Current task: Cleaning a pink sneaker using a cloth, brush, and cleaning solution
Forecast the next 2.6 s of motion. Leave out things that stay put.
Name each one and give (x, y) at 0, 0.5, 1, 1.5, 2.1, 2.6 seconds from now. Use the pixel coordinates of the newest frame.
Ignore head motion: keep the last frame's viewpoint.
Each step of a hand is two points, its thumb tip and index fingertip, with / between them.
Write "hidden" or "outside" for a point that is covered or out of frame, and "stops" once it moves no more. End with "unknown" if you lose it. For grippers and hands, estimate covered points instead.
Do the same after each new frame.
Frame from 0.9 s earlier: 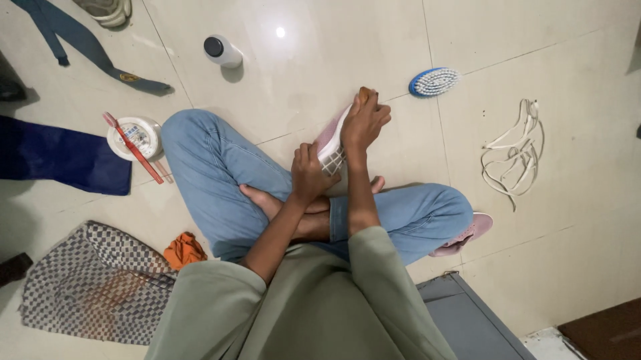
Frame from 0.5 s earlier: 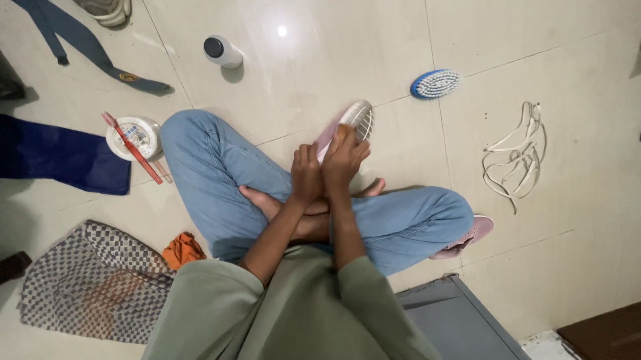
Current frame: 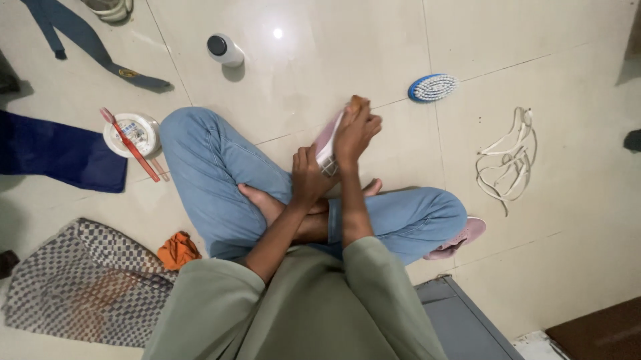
pink sneaker with white sole: (333, 140) (322, 130) (314, 134) (317, 129) (319, 128) (314, 134)
small brown wooden brush: (355, 107) (314, 143) (319, 103) (312, 120) (309, 144) (315, 101)
left hand: (338, 171)/(315, 146) (320, 163)/(312, 147) (328, 169)/(298, 144) (311, 153)/(300, 145) (313, 156)/(306, 147) (326, 168)/(299, 145)
right hand: (346, 109)/(364, 101) (307, 147)/(320, 132) (313, 111)/(324, 95) (306, 121)/(317, 108) (302, 148)/(316, 133) (309, 104)/(319, 89)

